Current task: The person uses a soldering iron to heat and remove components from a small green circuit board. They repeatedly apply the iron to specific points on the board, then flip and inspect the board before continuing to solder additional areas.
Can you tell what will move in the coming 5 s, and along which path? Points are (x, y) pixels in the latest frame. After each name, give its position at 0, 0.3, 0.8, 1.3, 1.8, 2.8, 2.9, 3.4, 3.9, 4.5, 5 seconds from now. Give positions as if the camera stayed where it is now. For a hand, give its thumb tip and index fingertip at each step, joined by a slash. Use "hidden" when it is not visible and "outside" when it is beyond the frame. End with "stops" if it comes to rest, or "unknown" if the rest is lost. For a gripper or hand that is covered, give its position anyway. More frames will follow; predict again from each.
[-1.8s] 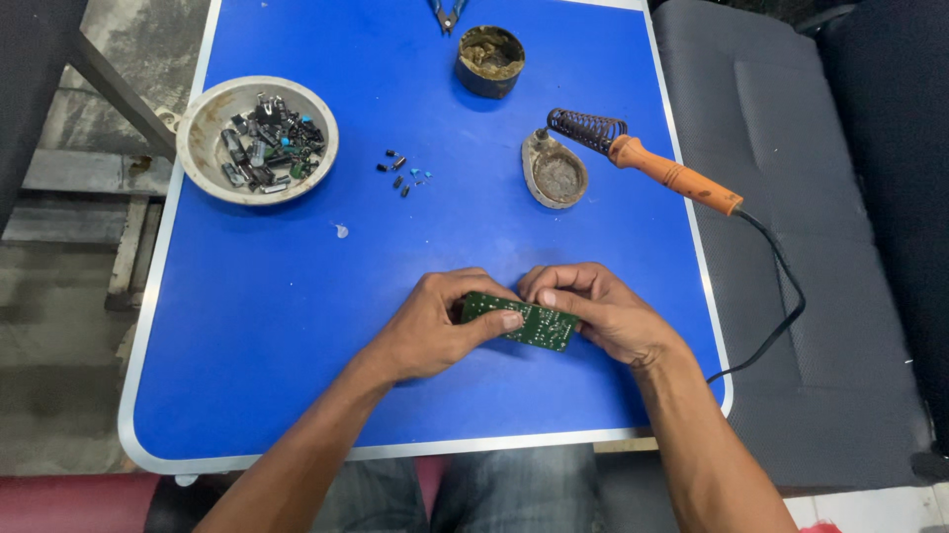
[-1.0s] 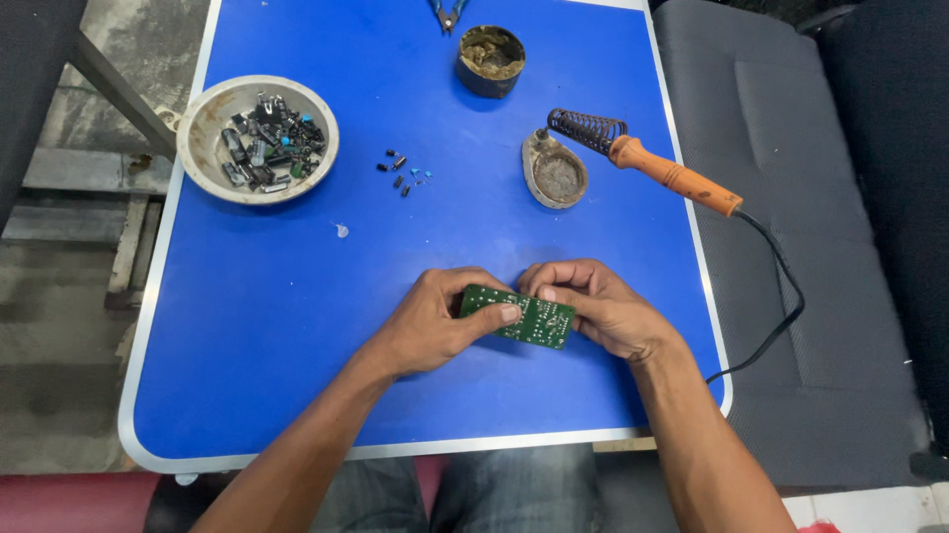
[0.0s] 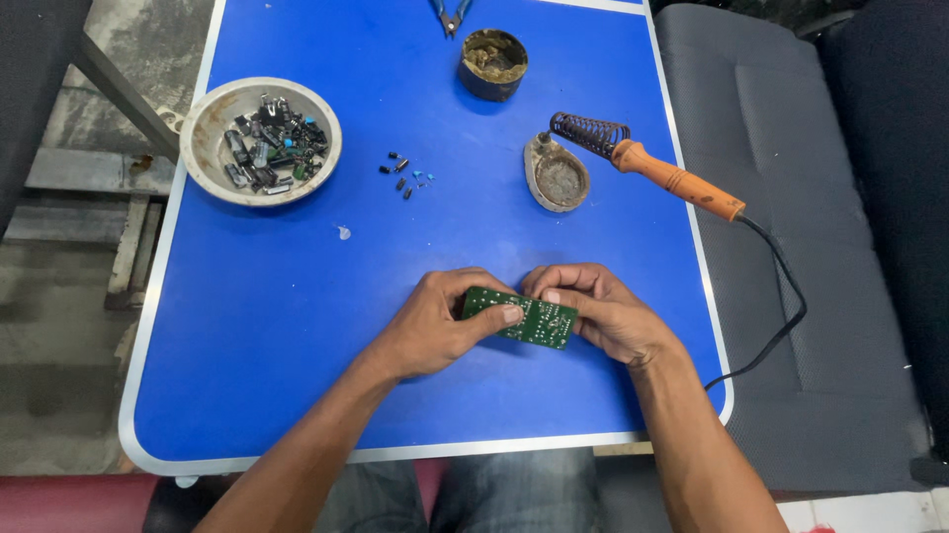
small green circuit board: (517, 317) (518, 318) (517, 316) (513, 306) (508, 296) (502, 281) stops
orange-handled soldering iron: (648, 164) (648, 164) (648, 164) (648, 164) (648, 165) (787, 302) (739, 331) (605, 369) (597, 367) (594, 364) (585, 364)
left hand: (518, 314)/(520, 303) (517, 314)/(519, 303) (516, 314)/(520, 305) (511, 302)/(514, 291) (507, 292)/(508, 281) (503, 279)/(503, 276) stops
right hand: (538, 294)/(533, 303) (538, 294)/(533, 303) (539, 294)/(528, 297) (681, 257)/(696, 233) (687, 194)/(701, 183) (820, 342)/(860, 354) (761, 373)/(802, 379) (622, 398)/(626, 370) (611, 392)/(616, 369) (607, 390)/(614, 367) (593, 393)/(601, 372)

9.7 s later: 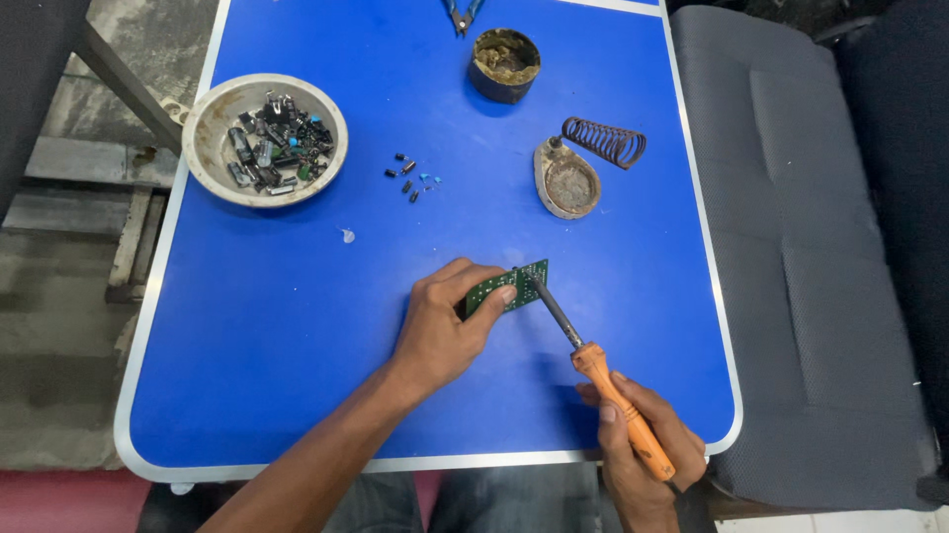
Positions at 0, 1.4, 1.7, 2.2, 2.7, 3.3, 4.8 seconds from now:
right hand: (608, 398)/(616, 379) (607, 404)/(614, 379) (618, 390)/(622, 371) (633, 396)/(638, 373) (618, 396)/(624, 377) stops

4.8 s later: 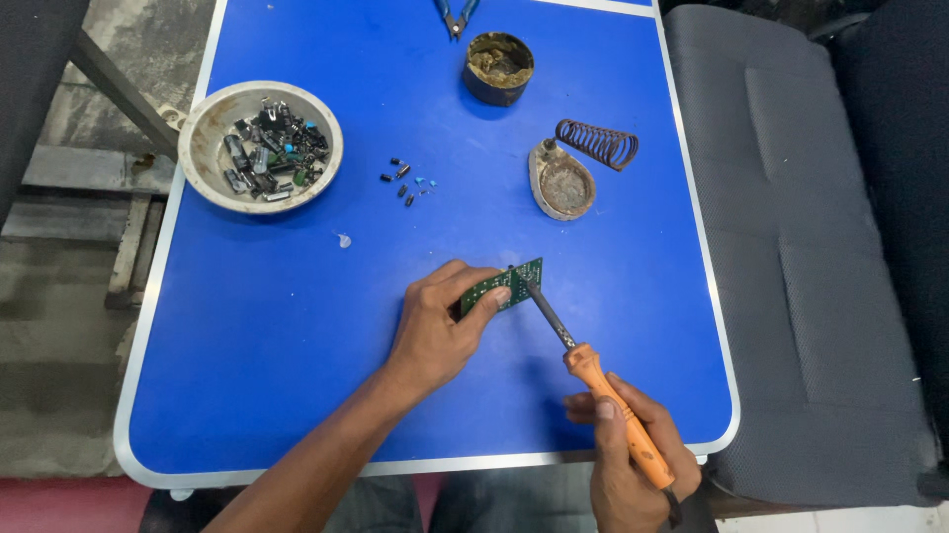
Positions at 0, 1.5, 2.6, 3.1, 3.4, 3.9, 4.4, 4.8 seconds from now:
right hand: (608, 398)/(613, 377) (601, 400)/(612, 374) (594, 413)/(596, 372) (596, 392)/(602, 374) (589, 398)/(598, 370) (594, 403)/(600, 373) (596, 381)/(611, 364) (588, 408)/(593, 373)

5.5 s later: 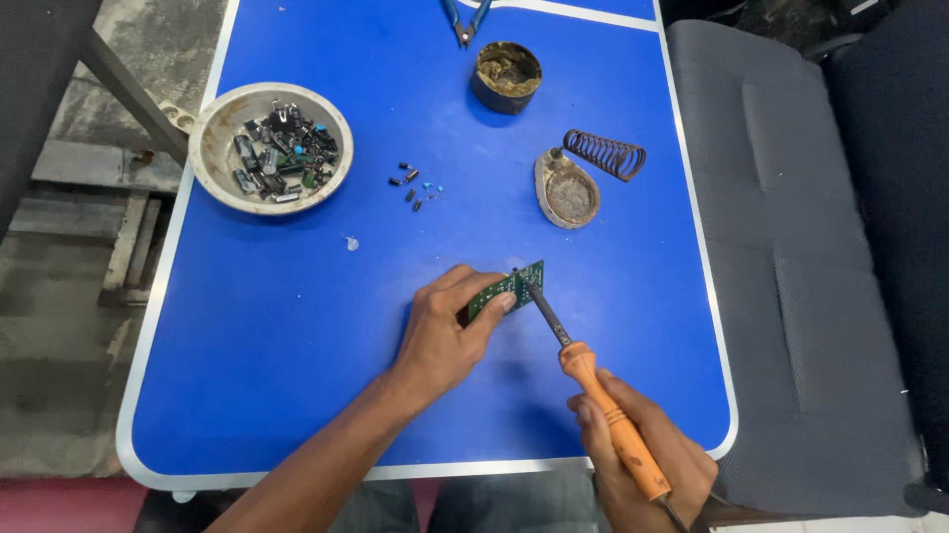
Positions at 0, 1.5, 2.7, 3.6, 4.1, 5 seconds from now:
orange-handled soldering iron: (589, 379) (594, 379) (605, 379) (607, 374) (602, 378) (608, 383)
right hand: (589, 407)/(599, 369) (589, 409)/(595, 375) (604, 406)/(613, 381) (623, 437)/(617, 383) (596, 414)/(595, 385) (603, 413)/(602, 378)

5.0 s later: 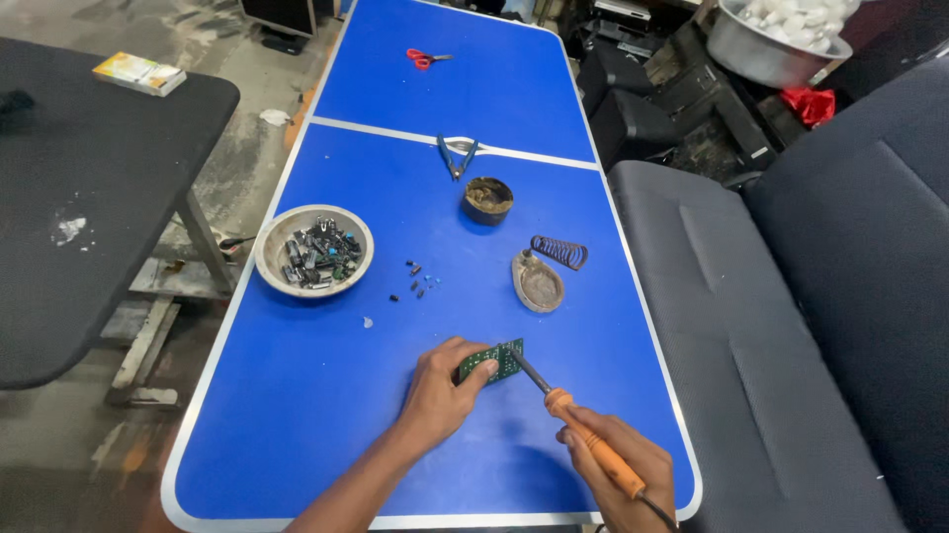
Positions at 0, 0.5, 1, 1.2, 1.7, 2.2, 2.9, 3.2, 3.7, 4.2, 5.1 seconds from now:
small green circuit board: (491, 363) (492, 365) (491, 364) (492, 363) (492, 359) (492, 354) (504, 356) (505, 358) (509, 361) (513, 359) (501, 363)
orange-handled soldering iron: (569, 415) (574, 417) (574, 417) (578, 415) (672, 323) (607, 267) (599, 274) stops
tiny dark electronic component: hidden hidden hidden hidden hidden hidden hidden hidden (533, 363) (566, 359) (439, 283)
left hand: (492, 363)/(495, 353) (494, 365)/(501, 354) (494, 364)/(498, 351) (493, 363)/(498, 353) (493, 359)/(494, 348) (495, 356)/(497, 342) (499, 365)/(511, 357) (505, 366)/(515, 359) (509, 371)/(520, 364) (508, 373)/(514, 363) (499, 370)/(498, 373)
right hand: (567, 439)/(565, 411) (575, 423)/(573, 410) (569, 435)/(570, 411) (582, 425)/(580, 407) (676, 327)/(676, 315) (605, 269)/(610, 261) (608, 307)/(609, 296) (535, 363)/(531, 350) (534, 371)/(531, 364) (575, 361)/(566, 359) (438, 286)/(443, 280)

